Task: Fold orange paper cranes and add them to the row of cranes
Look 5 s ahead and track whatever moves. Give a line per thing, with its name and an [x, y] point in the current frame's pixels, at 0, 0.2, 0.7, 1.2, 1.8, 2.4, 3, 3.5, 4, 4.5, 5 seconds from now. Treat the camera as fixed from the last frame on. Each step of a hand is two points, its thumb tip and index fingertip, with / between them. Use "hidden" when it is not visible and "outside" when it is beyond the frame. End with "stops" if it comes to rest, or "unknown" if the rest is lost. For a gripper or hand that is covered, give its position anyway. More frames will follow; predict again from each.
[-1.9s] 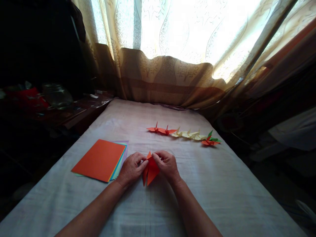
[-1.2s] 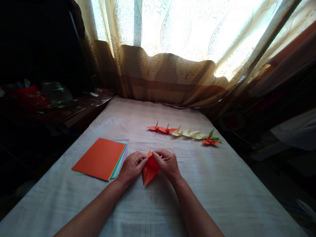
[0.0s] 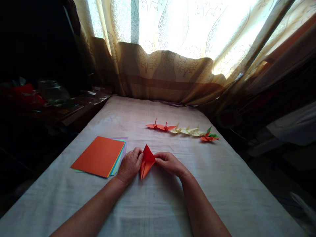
left hand: [141, 154]/[142, 156] [141, 153]/[142, 155] [141, 153]/[141, 154] [141, 153]/[141, 154] [148, 160]/[148, 156] [149, 157]/[151, 158] [148, 156]/[149, 158] [148, 152]/[146, 161] [149, 160]/[149, 152] [146, 162]/[146, 144] [153, 197]/[155, 170]
right hand: [153, 160]/[150, 163] [151, 160]/[148, 162] [149, 158]/[147, 161] [151, 160]/[146, 160] [153, 159]/[151, 161] [156, 157]/[155, 160] [156, 150]/[155, 158] [151, 159]/[150, 159] [153, 160]/[150, 160] [151, 157]/[149, 157] [148, 155]/[146, 154]

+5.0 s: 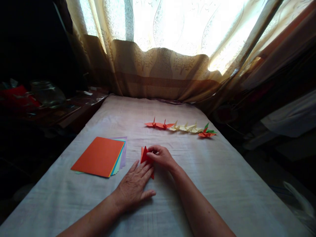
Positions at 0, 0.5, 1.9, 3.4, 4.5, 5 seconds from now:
left hand: [154, 195]/[155, 169] [155, 195]/[155, 170] [154, 194]/[155, 169] [155, 193]/[156, 171] [153, 197]/[153, 173] [140, 185]/[144, 181]
right hand: [148, 155]/[146, 154] [144, 152]/[143, 153] [147, 150]/[143, 151] [143, 147]/[143, 148] [144, 149]/[148, 138] [151, 167]/[143, 159]

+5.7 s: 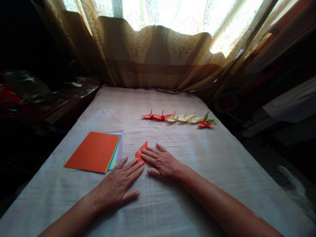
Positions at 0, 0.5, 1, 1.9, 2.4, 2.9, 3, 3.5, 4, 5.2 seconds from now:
partly folded orange origami paper: [141, 153] [139, 154] [140, 154] [141, 158] [142, 151] [150, 153] [151, 155] [152, 158] [154, 158] [153, 160]
left hand: [138, 196]/[145, 169] [139, 196]/[145, 168] [139, 195]/[145, 168] [130, 200]/[139, 184] [138, 154]/[142, 149] [148, 160]/[147, 160] [147, 160]/[149, 153] [150, 172]/[150, 155] [142, 173]/[144, 157] [150, 165]/[150, 165]
right hand: [146, 172]/[140, 157] [138, 167]/[135, 155] [148, 172]/[142, 157] [146, 160]/[143, 147] [149, 150]/[147, 139] [154, 166]/[151, 161] [155, 165]/[152, 161] [152, 166]/[152, 151] [161, 170]/[164, 154] [156, 166]/[153, 164]

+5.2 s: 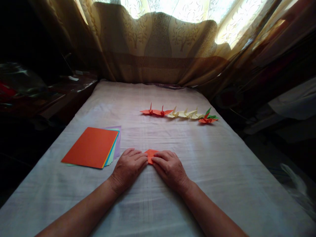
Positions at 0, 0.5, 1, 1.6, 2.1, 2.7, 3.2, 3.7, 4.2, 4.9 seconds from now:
left hand: [147, 161]/[148, 161] [146, 161]/[147, 161] [146, 160]/[146, 162] [147, 160]/[146, 162] [146, 159]/[145, 162] [146, 159]/[144, 162] [146, 159]/[145, 160] [142, 160]/[144, 159] [152, 166]/[155, 162] [151, 166]/[150, 162]
right hand: [153, 162]/[151, 160] [154, 161]/[152, 161] [155, 160]/[153, 161] [154, 158]/[154, 161] [155, 157]/[155, 160] [155, 158]/[155, 159] [153, 157]/[155, 158] [159, 156]/[158, 159] [159, 156]/[156, 159] [163, 156]/[159, 156]

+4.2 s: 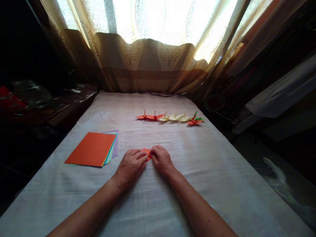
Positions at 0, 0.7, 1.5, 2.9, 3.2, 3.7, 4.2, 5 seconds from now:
left hand: [146, 162]/[149, 159] [146, 162]/[145, 159] [137, 156]/[145, 155] [141, 155]/[140, 157] [141, 154]/[140, 156] [142, 154]/[145, 153] [143, 153]/[144, 153] [140, 154]/[142, 152]
right hand: [153, 154]/[150, 156] [156, 154]/[153, 154] [152, 160]/[147, 156] [150, 152]/[149, 154] [150, 152]/[149, 153] [148, 153]/[149, 153] [150, 153]/[149, 153] [141, 168]/[143, 152]

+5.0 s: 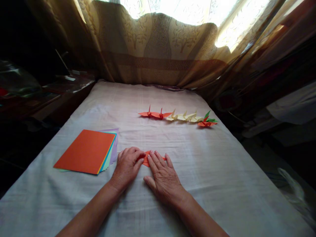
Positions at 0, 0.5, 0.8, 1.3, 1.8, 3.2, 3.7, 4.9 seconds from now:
left hand: [142, 159]/[145, 158] [143, 167]/[148, 156] [146, 175]/[147, 158] [146, 173]/[147, 158] [146, 169]/[147, 159] [146, 156]/[143, 159] [144, 156]/[140, 153] [145, 166]/[145, 168]
right hand: [143, 177]/[145, 157] [143, 177]/[145, 156] [150, 178]/[153, 157] [141, 178]/[145, 156] [157, 175]/[157, 156] [157, 154]/[156, 156] [155, 156]/[153, 156] [152, 165]/[151, 168]

